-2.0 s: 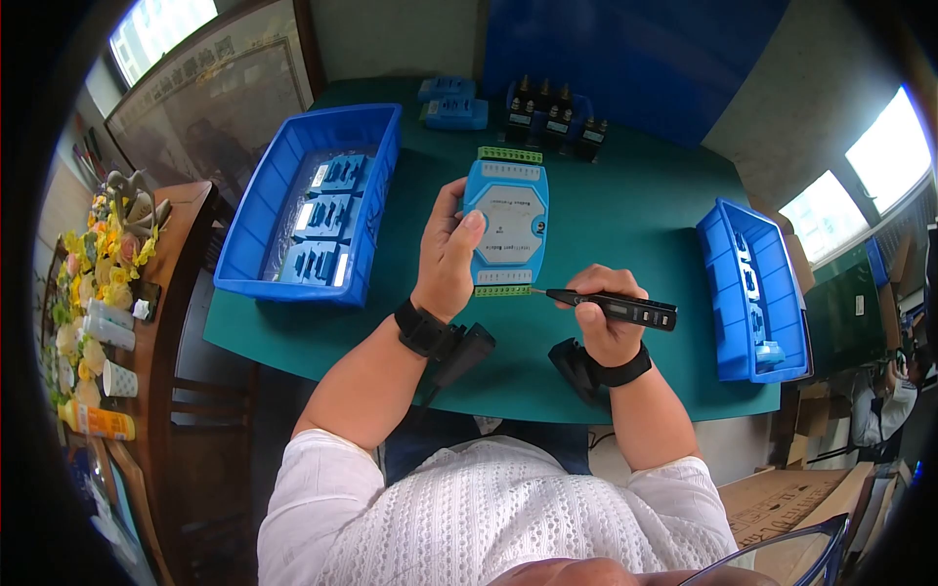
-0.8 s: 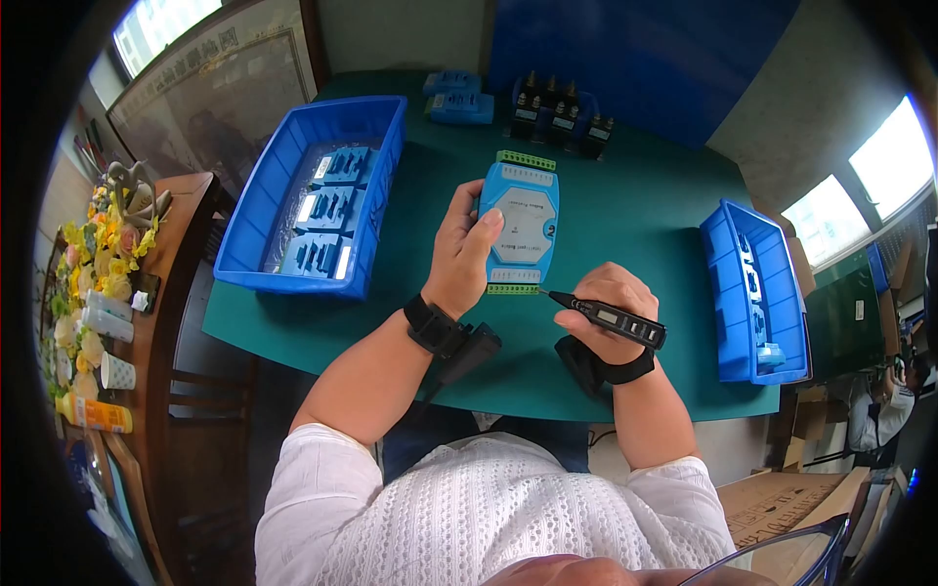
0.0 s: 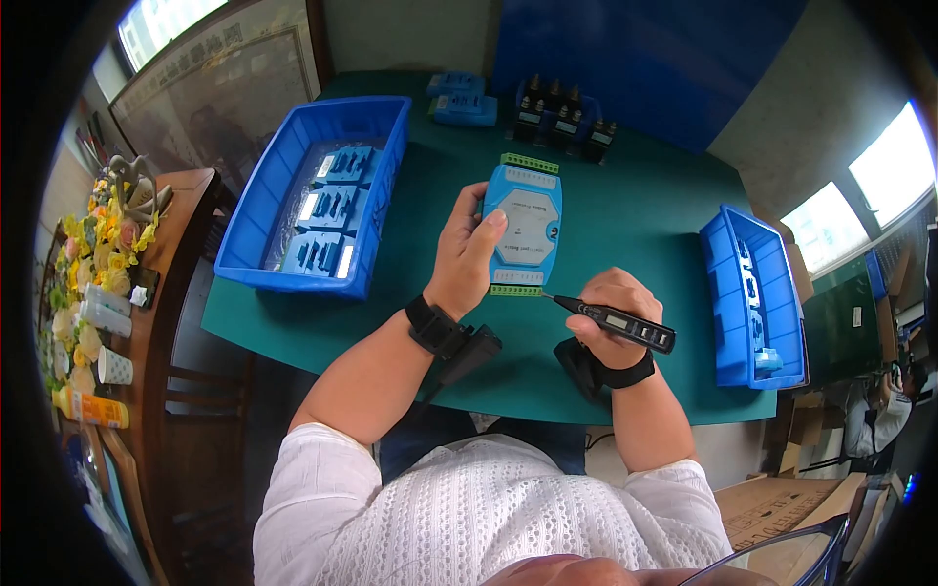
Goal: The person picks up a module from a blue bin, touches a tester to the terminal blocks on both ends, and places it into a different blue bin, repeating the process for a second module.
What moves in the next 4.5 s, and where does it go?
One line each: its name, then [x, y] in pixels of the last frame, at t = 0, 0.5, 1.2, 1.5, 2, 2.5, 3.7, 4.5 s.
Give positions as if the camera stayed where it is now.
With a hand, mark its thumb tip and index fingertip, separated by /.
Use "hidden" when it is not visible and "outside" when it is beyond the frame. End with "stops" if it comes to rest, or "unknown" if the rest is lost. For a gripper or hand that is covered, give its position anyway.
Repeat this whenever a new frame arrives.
black tester pen: [617, 321] [609, 313] [597, 304] [595, 313] [602, 318] [603, 310] [597, 309] [585, 326]
right hand: [553, 327]/[588, 298] [549, 323]/[579, 294] [553, 307]/[562, 290] [554, 310]/[559, 297] [560, 312]/[569, 302] [554, 308]/[566, 294] [546, 311]/[562, 295] [554, 315]/[552, 309]

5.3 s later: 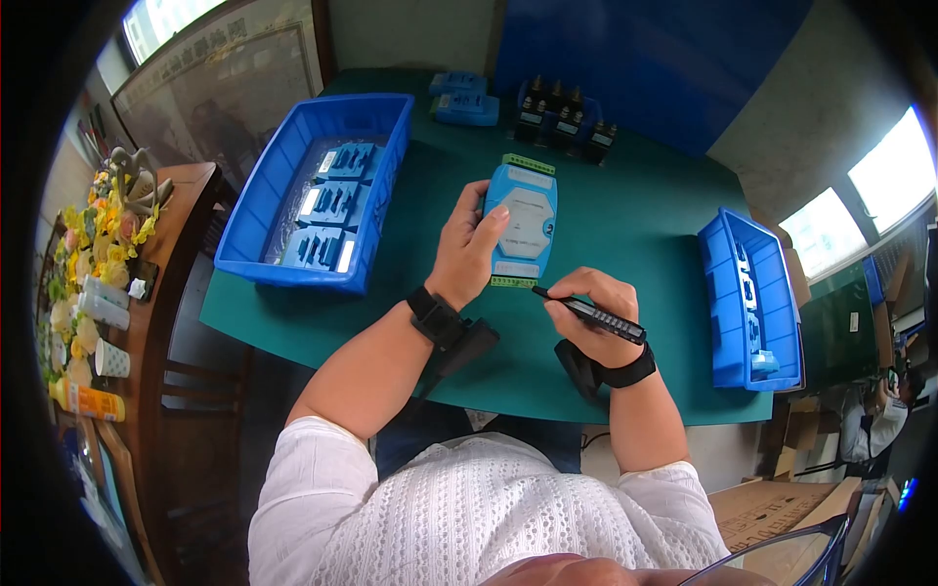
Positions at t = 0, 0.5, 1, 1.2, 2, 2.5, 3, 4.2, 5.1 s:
blue module with green terminal blocks: [520, 221] [526, 224] [527, 226] [528, 227] [533, 230] [534, 230] hidden [536, 232] [538, 234]
black tester pen: [592, 314] [597, 316] [594, 317] [593, 318] [595, 329] [598, 329] [595, 329] stops
right hand: [546, 310]/[557, 295] [537, 313]/[563, 296] [534, 318]/[558, 295] [532, 317]/[559, 296] [526, 321]/[568, 305] [528, 326]/[569, 305] stops

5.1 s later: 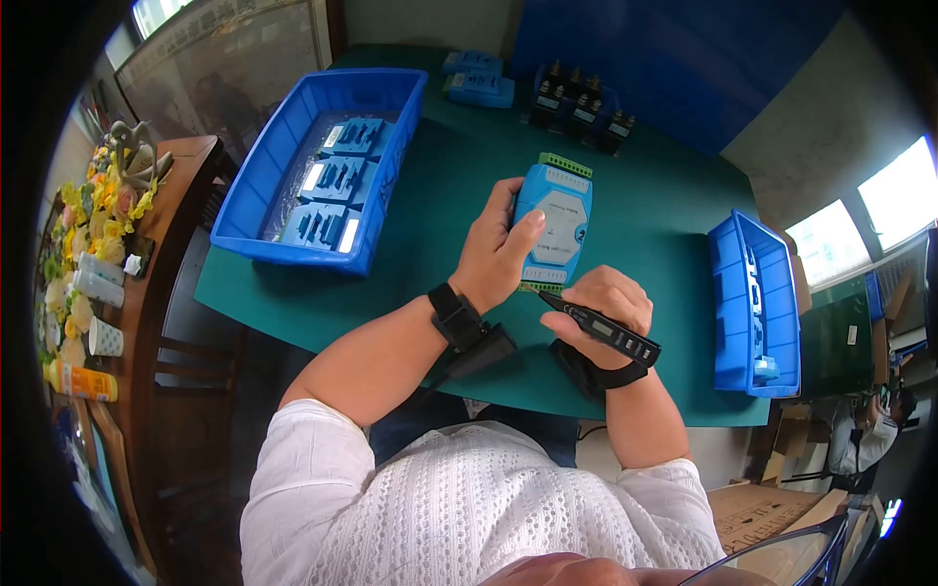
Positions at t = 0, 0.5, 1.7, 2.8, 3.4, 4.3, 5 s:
blue module with green terminal blocks: [554, 223] [550, 219] [526, 204] stops
black tester pen: [602, 328] [595, 324] [649, 287] [637, 286] [634, 290] [631, 293] [626, 292]
left hand: [537, 213]/[536, 188] [533, 209]/[530, 186] [493, 171]/[532, 192] [490, 171]/[532, 193] [492, 172]/[532, 193] stops
right hand: [534, 322]/[570, 299] [536, 314]/[560, 299] [643, 283]/[623, 261] [617, 272]/[606, 255] [607, 272]/[599, 257] [609, 280]/[597, 259] [599, 279]/[589, 259]

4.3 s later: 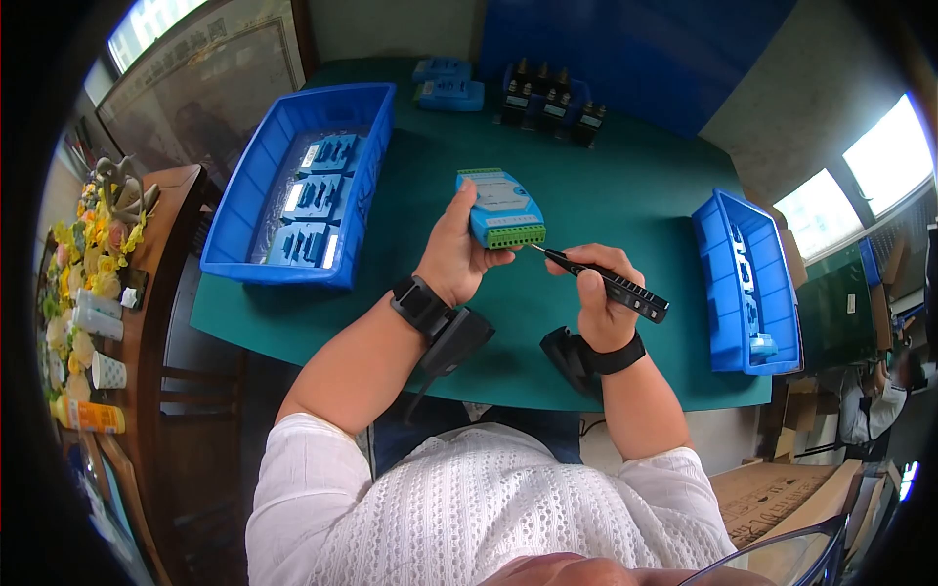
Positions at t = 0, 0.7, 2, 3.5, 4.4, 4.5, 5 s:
blue module with green terminal blocks: [503, 207] [504, 207] [502, 205] [504, 208] [522, 203] [524, 204] [546, 228]
black tester pen: [608, 283] [603, 282] [601, 285] [593, 290] [656, 251] [644, 248] [597, 248]
left hand: [463, 178]/[502, 189] [468, 181]/[502, 190] [470, 180]/[495, 194] [473, 183]/[495, 195] [507, 204]/[502, 172] [507, 207]/[503, 173] [532, 241]/[529, 194]
right hand: [583, 272]/[571, 251] [573, 272]/[563, 253] [571, 280]/[561, 257] [557, 287]/[550, 264] [645, 223]/[635, 208] [630, 221]/[623, 212] [562, 249]/[582, 211]

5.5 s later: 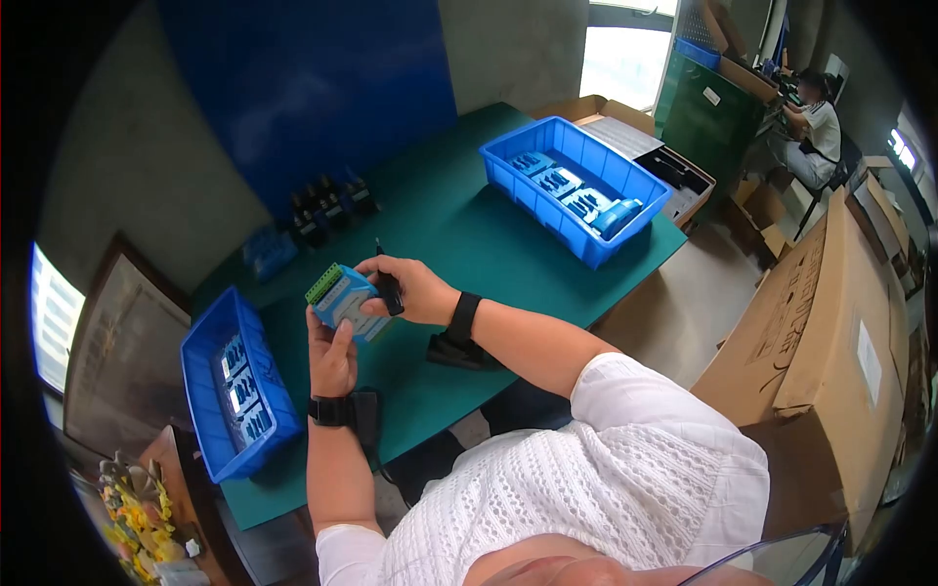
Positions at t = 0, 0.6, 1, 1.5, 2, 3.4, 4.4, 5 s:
blue module with green terminal blocks: [349, 303] [364, 314] [387, 313] [576, 121] [616, 164] [616, 183] stops
black tester pen: [387, 284] [404, 262] [414, 273] [607, 114] [635, 155] [653, 151] [401, 233] [409, 240]
left hand: [345, 322]/[327, 292] [357, 339]/[356, 322] [373, 351]/[387, 333] [351, 334]/[346, 305] [357, 331]/[354, 302] [355, 330]/[348, 302] [186, 360]/[175, 338] [243, 368]/[236, 331]
right hand: [365, 311]/[358, 272] [364, 265]/[379, 284] [383, 291]/[391, 279] [590, 134]/[594, 107] [630, 172]/[628, 147] [645, 159]/[647, 142] [375, 233]/[370, 226] [381, 245]/[382, 240]

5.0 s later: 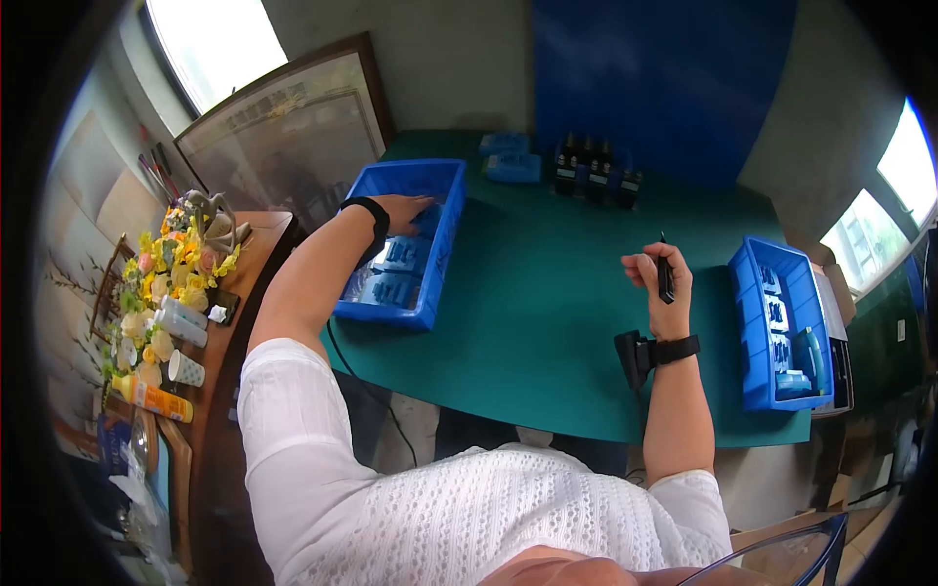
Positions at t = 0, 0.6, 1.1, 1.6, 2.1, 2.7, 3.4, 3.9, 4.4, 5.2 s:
black tester pen: [664, 272] [660, 276] [669, 276] [657, 278] [663, 280] [670, 284] [676, 295] [665, 296] [660, 299] [660, 309]
blue module with green terminal blocks: [418, 220] [397, 183] [522, 212] [570, 275] [571, 294] [572, 291] [544, 271] [515, 274] [519, 273] [594, 292]
left hand: [415, 233]/[433, 199] [389, 203]/[393, 161] [454, 203]/[502, 173] [531, 242]/[588, 246] [532, 256]/[590, 275] [538, 253]/[587, 275] [533, 258]/[575, 259] [509, 260]/[567, 254] [520, 261]/[569, 252] [576, 315]/[575, 275]
right hand: [640, 256]/[642, 251] [635, 260]/[637, 253] [648, 256]/[652, 249] [641, 263]/[646, 254] [642, 265]/[652, 255] [652, 260]/[659, 255] [660, 275]/[663, 269] [648, 280]/[651, 274] [643, 286]/[645, 279] [639, 292]/[642, 286]

